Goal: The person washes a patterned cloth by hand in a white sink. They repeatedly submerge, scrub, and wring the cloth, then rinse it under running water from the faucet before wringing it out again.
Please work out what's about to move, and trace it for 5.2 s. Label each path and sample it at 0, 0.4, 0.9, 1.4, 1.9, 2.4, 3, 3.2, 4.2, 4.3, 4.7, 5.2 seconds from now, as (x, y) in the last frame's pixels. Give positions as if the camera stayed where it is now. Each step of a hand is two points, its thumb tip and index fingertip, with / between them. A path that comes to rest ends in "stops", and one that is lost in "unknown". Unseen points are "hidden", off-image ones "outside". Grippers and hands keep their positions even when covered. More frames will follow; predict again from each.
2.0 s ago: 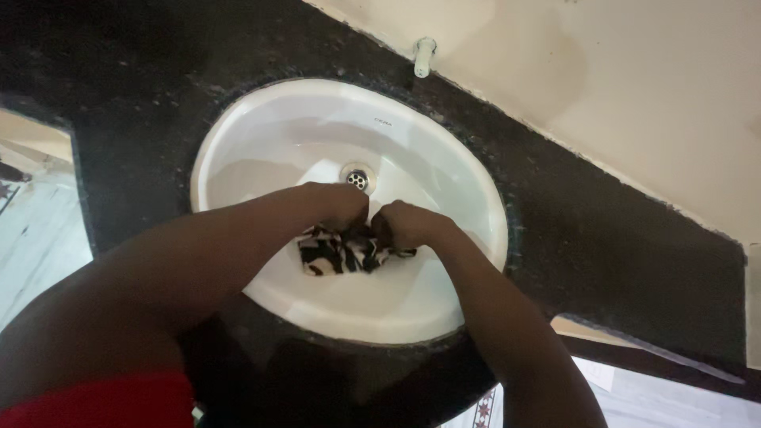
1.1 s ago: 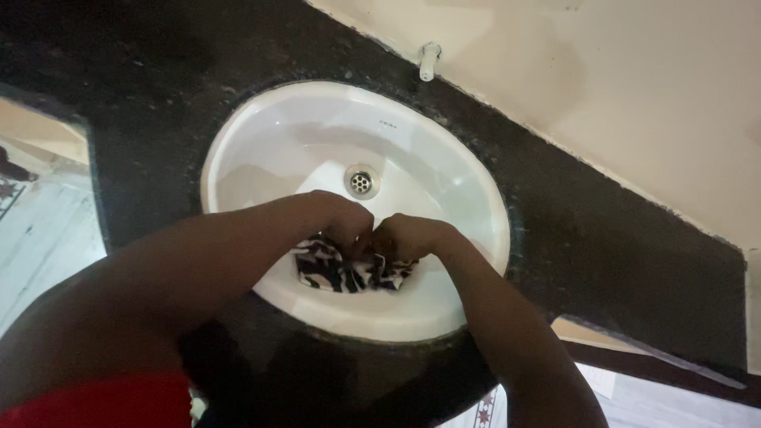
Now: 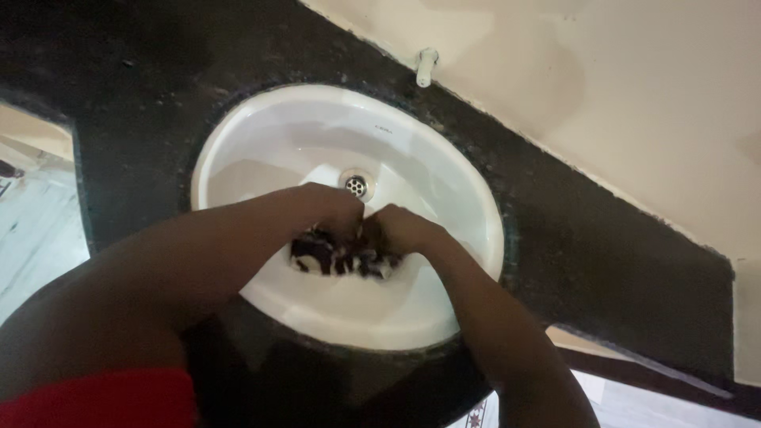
black-and-white zebra-patterned cloth: (342, 257) (355, 217) (348, 275) (356, 219) (350, 279) (355, 225) (351, 241) (345, 241) (346, 228) (343, 230) (343, 235) (360, 216)
left hand: (344, 244)/(345, 229) (343, 204)/(349, 195) (341, 259)/(347, 254) (347, 205)/(352, 196) (334, 278)/(341, 272) (349, 202)/(349, 196) (329, 225)/(328, 218) (333, 206)/(331, 201) (315, 210)/(315, 211) (322, 202)/(322, 206) (337, 236)/(327, 227) (349, 239)/(334, 229)
right hand: (388, 251)/(377, 238) (393, 221)/(380, 207) (385, 262)/(378, 255) (387, 215)/(381, 205) (384, 268)/(375, 261) (395, 226)/(385, 216) (400, 249)/(391, 237) (399, 241)/(389, 220) (404, 232)/(399, 225) (398, 224)/(393, 220) (363, 252)/(352, 219) (363, 247)/(354, 219)

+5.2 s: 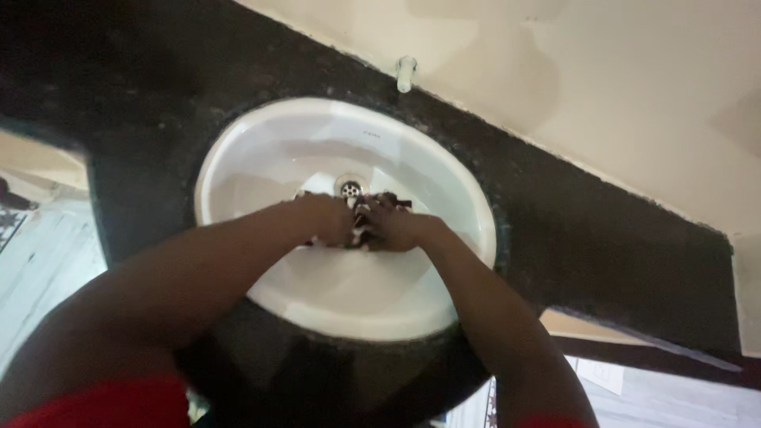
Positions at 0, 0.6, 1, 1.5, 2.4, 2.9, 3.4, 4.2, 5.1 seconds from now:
black-and-white zebra-patterned cloth: (358, 221) (358, 302) (382, 315) (307, 309) (483, 284) (529, 190) (524, 277) (398, 337) (193, 243)
left hand: (349, 244)/(334, 236) (365, 334)/(349, 302) (406, 391)/(389, 320) (312, 384)/(312, 317) (472, 371)/(487, 290) (520, 238)/(528, 178) (507, 358)/(513, 279) outside/(399, 344) (231, 315)/(178, 239)
right hand: (365, 250)/(353, 225) (385, 335)/(375, 297) (406, 375)/(410, 326) (319, 367)/(333, 312) (480, 336)/(503, 292) (518, 227)/(541, 190) (513, 315)/(534, 275) (410, 386)/(419, 321) (211, 301)/(208, 238)

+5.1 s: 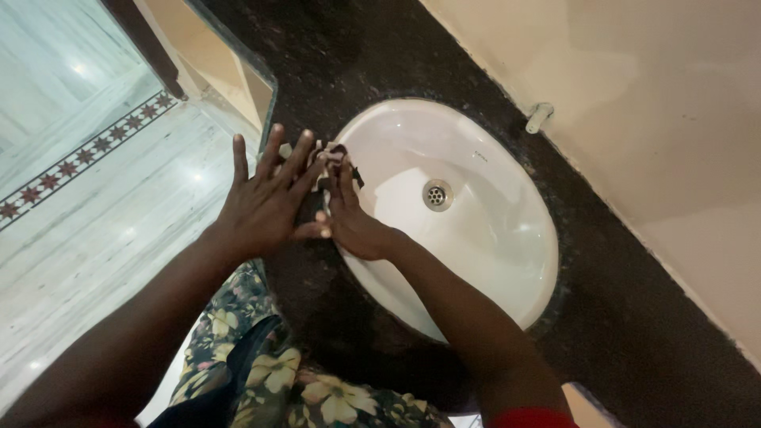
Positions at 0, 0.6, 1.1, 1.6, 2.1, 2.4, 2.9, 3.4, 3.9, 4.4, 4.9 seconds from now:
black-and-white zebra-patterned cloth: (326, 166) (437, 255) (494, 236) (494, 258) (476, 185) (453, 191) (416, 282) (386, 292) (379, 301) (365, 261) (400, 343)
left hand: (332, 237)/(322, 157) (464, 311)/(449, 275) (491, 282)/(504, 252) (493, 306)/(500, 275) (464, 235)/(481, 201) (453, 248)/(455, 213) (427, 334)/(409, 303) (396, 376)/(403, 298) (379, 388)/(389, 309) (366, 336)/(376, 281) (384, 420)/(402, 379)
right hand: (313, 219)/(329, 169) (458, 278)/(466, 277) (509, 233)/(508, 234) (507, 235)/(498, 229) (474, 227)/(480, 189) (451, 253)/(457, 208) (439, 328)/(430, 295) (386, 358)/(407, 304) (381, 373)/(401, 319) (350, 355)/(381, 292) (427, 424)/(426, 394)

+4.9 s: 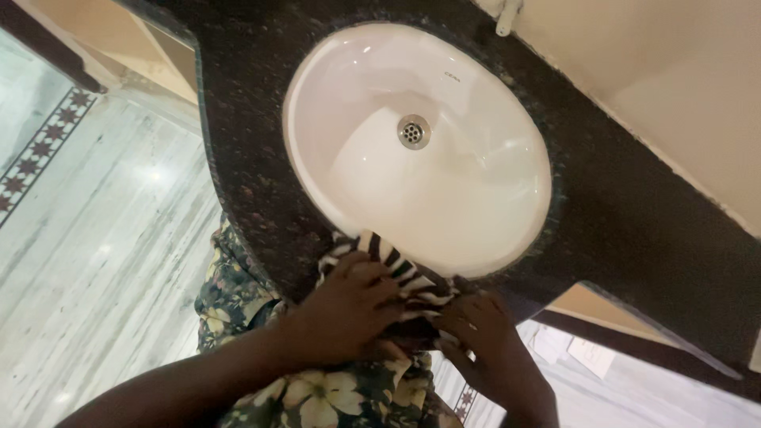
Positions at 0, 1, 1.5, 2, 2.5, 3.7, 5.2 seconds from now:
black-and-white zebra-patterned cloth: (396, 278) (386, 268) (513, 280) (460, 287) (349, 229) (420, 275) (427, 233)
left hand: (397, 351)/(405, 311) (386, 307)/(401, 249) (509, 329)/(525, 279) (452, 330)/(477, 286) (351, 264)/(359, 218) (417, 308)/(424, 262) (431, 255)/(434, 226)
right hand: (439, 343)/(431, 318) (375, 346)/(404, 262) (531, 290)/(538, 251) (466, 300)/(488, 255) (353, 248)/(363, 203) (430, 308)/(442, 265) (436, 252)/(437, 223)

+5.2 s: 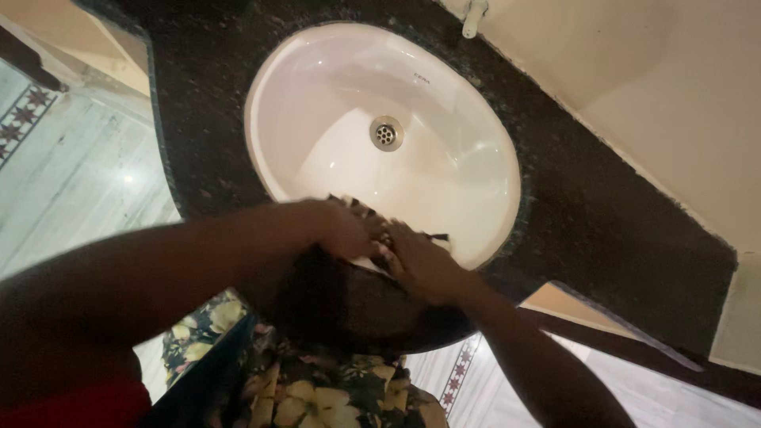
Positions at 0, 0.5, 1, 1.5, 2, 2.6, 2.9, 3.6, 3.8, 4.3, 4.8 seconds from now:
black-and-white zebra-patterned cloth: (380, 235) (378, 160) (372, 150) (379, 158) (373, 181) (371, 118) (370, 182) (365, 143) (362, 188) (382, 122) (366, 181)
left hand: (383, 258)/(389, 229) (382, 187)/(390, 156) (374, 178)/(379, 157) (369, 159)/(366, 152) (356, 171)/(354, 168) (351, 116)/(346, 100) (359, 180)/(353, 172) (358, 136)/(357, 126) (353, 177)/(350, 171) (378, 104)/(376, 98) (350, 179)/(357, 170)
right hand: (389, 254)/(392, 225) (383, 186)/(387, 148) (383, 182)/(388, 141) (400, 176)/(395, 157) (388, 193)/(376, 176) (382, 130)/(380, 114) (393, 188)/(367, 174) (392, 156)/(389, 151) (399, 187)/(383, 179) (408, 118)/(406, 118) (399, 191)/(386, 176)

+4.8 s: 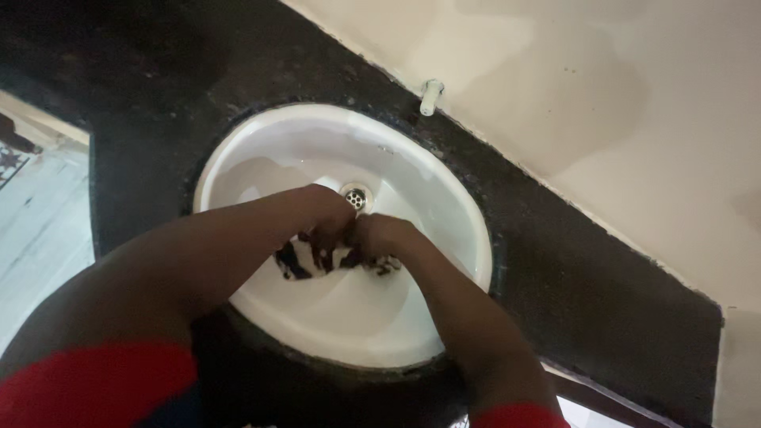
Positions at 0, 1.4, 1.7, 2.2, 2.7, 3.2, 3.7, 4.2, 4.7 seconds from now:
black-and-white zebra-patterned cloth: (335, 256) (389, 225) (376, 288) (353, 378) (317, 366) (234, 375) (213, 301) (225, 196) (215, 244)
left hand: (316, 257)/(325, 245) (345, 243)/(380, 232) (366, 304)/(387, 298) (349, 402)/(341, 361) (306, 414)/(324, 352) (208, 413)/(236, 354) (197, 309)/(216, 273) (226, 183)/(218, 190) (235, 260)/(233, 248)
right hand: (370, 265)/(358, 247) (413, 235)/(414, 234) (415, 298)/(410, 287) (386, 412)/(381, 390) (322, 392)/(340, 335) outside/(261, 348) (203, 380)/(236, 281) (188, 220)/(223, 174) (235, 308)/(256, 247)

